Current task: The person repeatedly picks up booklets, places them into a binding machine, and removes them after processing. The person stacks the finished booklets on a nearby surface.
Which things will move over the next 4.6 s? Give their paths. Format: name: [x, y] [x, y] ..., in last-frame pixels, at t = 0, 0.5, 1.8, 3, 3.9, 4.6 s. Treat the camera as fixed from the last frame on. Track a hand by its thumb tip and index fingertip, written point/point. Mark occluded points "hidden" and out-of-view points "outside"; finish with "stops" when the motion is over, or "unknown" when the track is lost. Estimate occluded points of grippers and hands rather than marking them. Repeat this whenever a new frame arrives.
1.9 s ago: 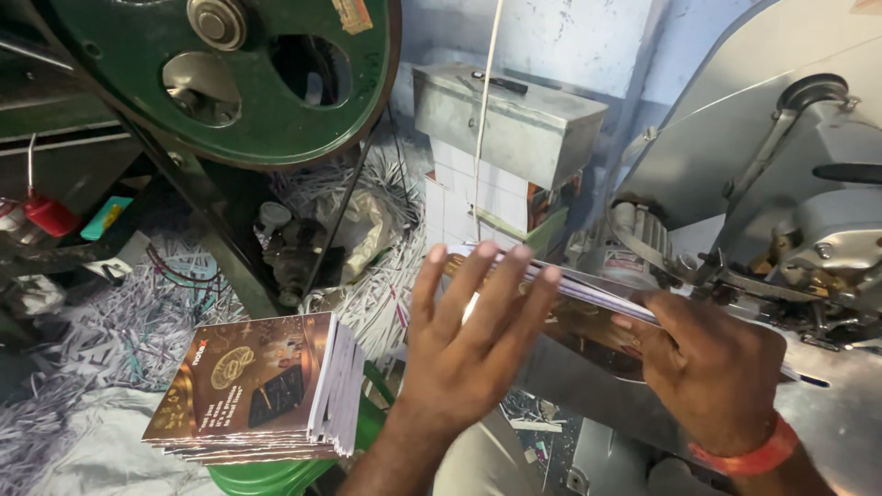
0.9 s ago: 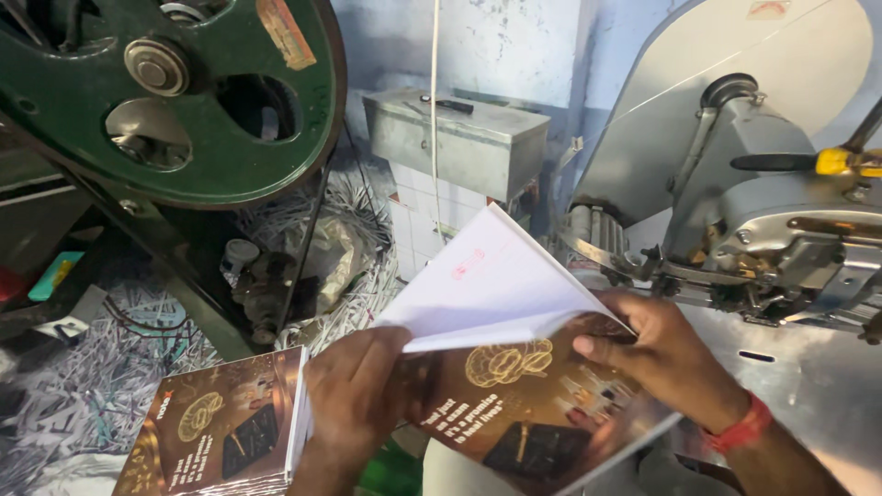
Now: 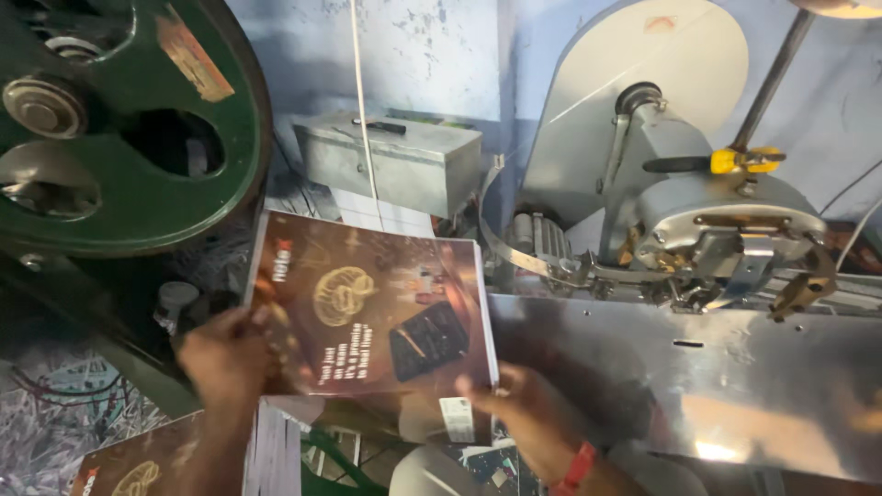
brown glossy booklet: [369, 310] [466, 363] [466, 367] [567, 373] [599, 376] [592, 391]
left hand: [261, 309]/[255, 304] [355, 292]/[360, 293] [358, 329]/[366, 293] [453, 331]/[463, 293] [501, 305]/[495, 291] [484, 312]/[488, 300]
right hand: [465, 387]/[458, 390] [549, 303]/[545, 312] [482, 331]/[473, 295] [568, 341]/[584, 310] [611, 345]/[622, 298] [680, 351]/[675, 339]

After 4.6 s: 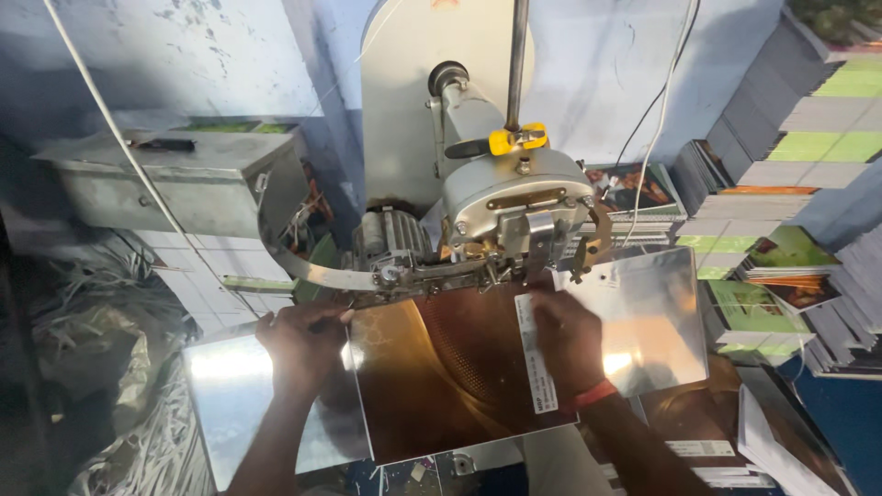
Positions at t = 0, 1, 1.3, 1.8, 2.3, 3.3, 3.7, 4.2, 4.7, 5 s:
brown glossy booklet: [462, 369] [473, 355] [472, 357] [470, 357] [473, 358] [466, 363] [468, 365] [518, 351] [535, 349] [536, 345]
left hand: [341, 324]/[343, 309] [349, 319]/[341, 306] [343, 315]/[341, 307] [335, 318]/[340, 311] [344, 324]/[341, 308] [342, 315]/[345, 306] [335, 318]/[343, 303] [399, 320]/[399, 304] [422, 320]/[416, 294] [423, 317]/[417, 291]
right hand: [524, 306]/[519, 296] [546, 262]/[548, 255] [544, 265]/[548, 258] [540, 265]/[548, 256] [544, 265]/[545, 258] [548, 266]/[549, 264] [548, 266]/[550, 261] [600, 255]/[601, 250] [614, 257]/[611, 246] [614, 254]/[612, 242]

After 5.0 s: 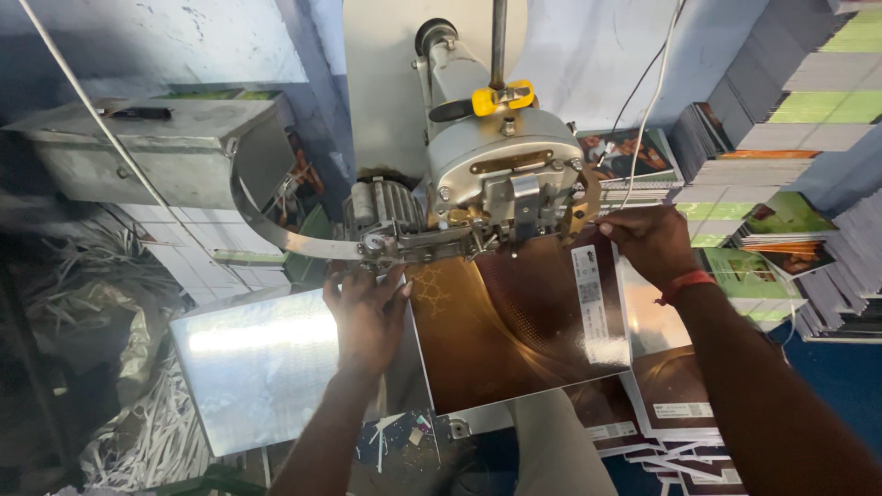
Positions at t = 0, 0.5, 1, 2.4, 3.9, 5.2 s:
brown glossy booklet: [520, 321] [561, 313] [576, 313] [814, 340] hidden hidden
left hand: [406, 292]/[400, 266] [456, 291]/[446, 265] [470, 294]/[459, 262] [467, 296]/[450, 254] [191, 443]/[186, 423] outside
right hand: [602, 230]/[601, 218] [549, 261]/[546, 241] [568, 260]/[563, 254] [856, 282]/outside [357, 408]/[334, 381] [299, 494]/[279, 461]

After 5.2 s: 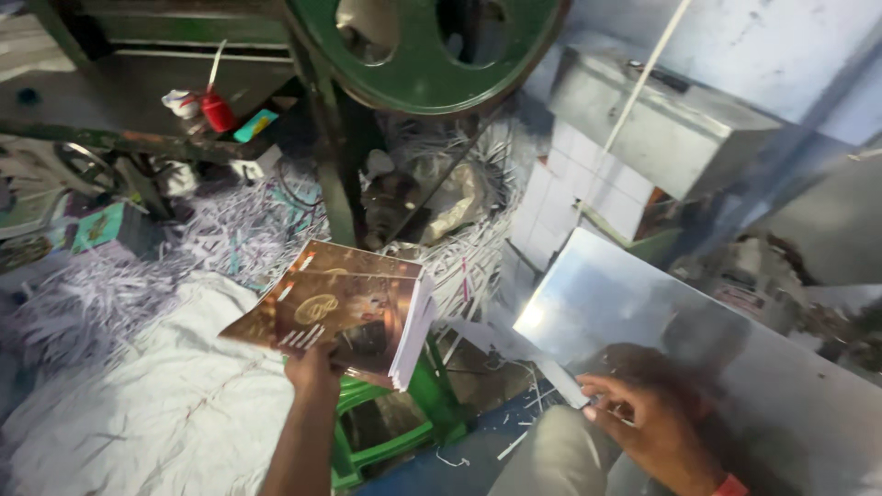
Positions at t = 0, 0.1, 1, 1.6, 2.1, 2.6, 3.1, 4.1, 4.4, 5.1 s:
brown glossy booklet: [331, 310] [354, 328] [750, 340] [870, 410] [856, 424] [690, 367] [577, 226] [675, 346] [700, 349] [689, 353]
left hand: [333, 342]/[315, 332] [341, 354]/[321, 334] [614, 364]/[577, 334] [793, 363]/[849, 308] [681, 340]/[711, 312] [538, 328]/[548, 306] [423, 228]/[428, 209] [571, 219]/[573, 207] [552, 242]/[567, 210] [578, 252]/[587, 200]
right hand: [584, 411]/[579, 376] [585, 419]/[578, 378] [849, 405]/[870, 376] outside outside [833, 447]/[841, 421] [742, 404]/[750, 331] [812, 355]/[814, 352] [851, 404]/outside [700, 323]/[738, 282]

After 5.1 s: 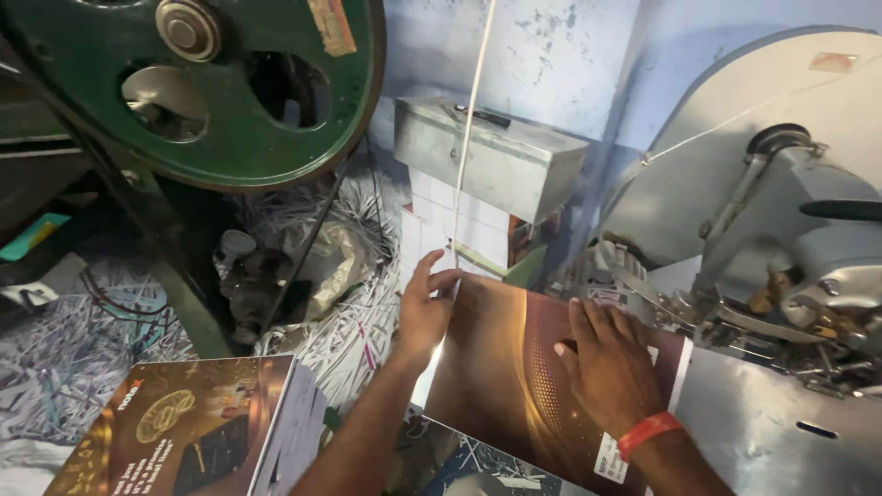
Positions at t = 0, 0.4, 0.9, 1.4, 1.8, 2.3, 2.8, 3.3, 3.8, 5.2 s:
brown glossy booklet: [551, 386] [551, 383] [544, 382] [570, 391] [627, 412] [689, 433] [686, 436] [683, 439] [693, 443] outside
left hand: [445, 304]/[441, 252] [440, 308]/[440, 253] [443, 312]/[455, 257] [506, 323]/[503, 286] [561, 341]/[559, 297] [604, 356]/[602, 312] [573, 319]/[576, 302] [587, 317]/[585, 304] [587, 317]/[586, 308] [727, 386]/[726, 361]
right hand: [559, 347]/[577, 301] [562, 347]/[575, 300] [566, 348]/[580, 303] [591, 359]/[604, 313] [694, 417]/[706, 383] [861, 398]/[863, 381] [829, 389]/[837, 380] [851, 398]/[847, 391] [866, 400]/[857, 389] outside

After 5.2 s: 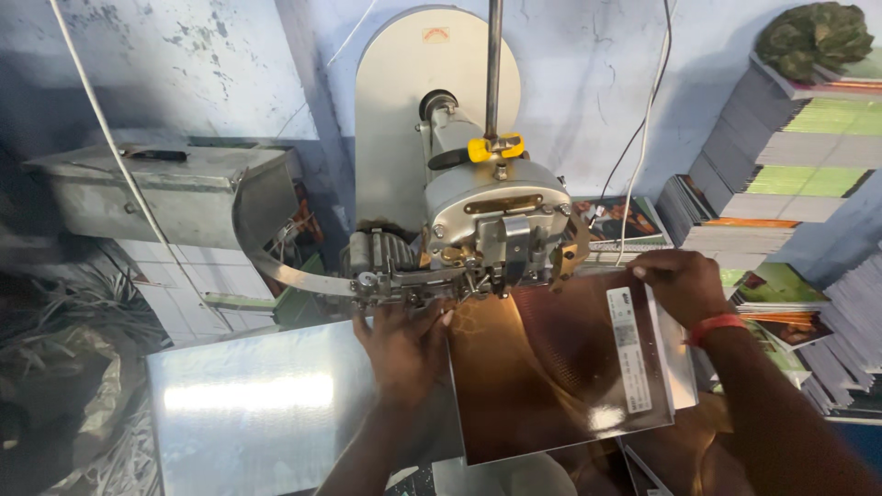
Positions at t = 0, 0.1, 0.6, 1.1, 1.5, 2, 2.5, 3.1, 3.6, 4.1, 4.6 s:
brown glossy booklet: [562, 365] [571, 364] [569, 365] [702, 306] [826, 341] [735, 447] hidden hidden hidden hidden hidden
left hand: [446, 319]/[441, 299] [457, 320]/[450, 298] [454, 330]/[446, 298] [444, 339]/[429, 301] [444, 338]/[429, 298] [441, 337]/[426, 297] [417, 362]/[409, 318] outside/[118, 477] outside outside outside
right hand: [639, 269]/[635, 261] [649, 269]/[646, 261] [575, 310]/[572, 270] [758, 290]/[784, 279] outside [740, 322]/[745, 303] [551, 319]/[544, 299] [362, 365]/[353, 354] [319, 388]/[307, 378] [306, 411]/[286, 393] [261, 451]/[254, 411]

